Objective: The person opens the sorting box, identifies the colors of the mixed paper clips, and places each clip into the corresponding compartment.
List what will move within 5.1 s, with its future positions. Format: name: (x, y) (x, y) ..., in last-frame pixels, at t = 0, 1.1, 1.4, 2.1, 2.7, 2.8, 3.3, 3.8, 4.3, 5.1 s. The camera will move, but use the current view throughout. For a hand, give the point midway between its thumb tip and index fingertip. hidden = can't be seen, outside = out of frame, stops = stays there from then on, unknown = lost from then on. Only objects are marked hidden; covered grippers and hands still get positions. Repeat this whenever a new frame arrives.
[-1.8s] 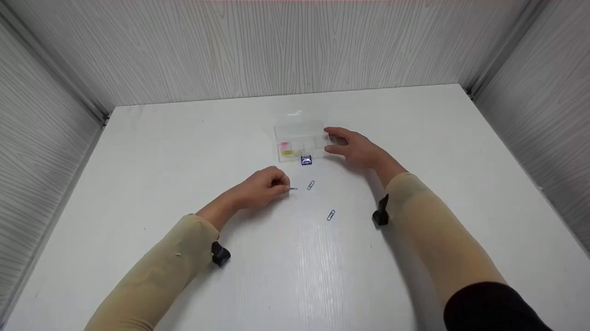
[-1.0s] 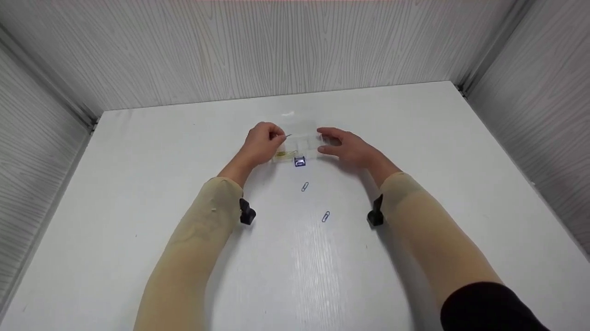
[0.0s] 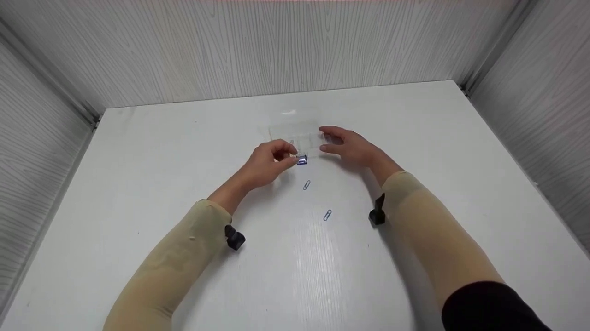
left hand: (294, 152) (304, 181) (304, 180) (304, 182) (302, 183) stops

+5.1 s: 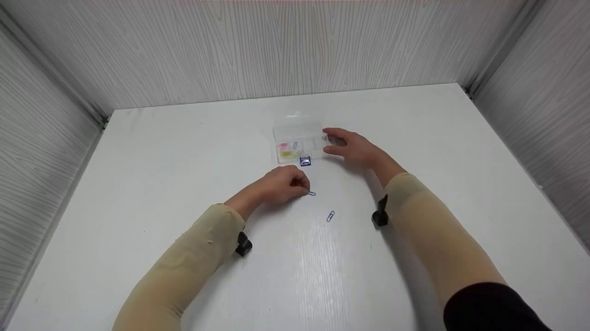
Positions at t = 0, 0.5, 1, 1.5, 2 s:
blue paper clip: (311, 193) (311, 193) (310, 193) (309, 194) (303, 169)
left hand: (304, 187) (304, 187) (303, 188) (301, 188) (295, 165)

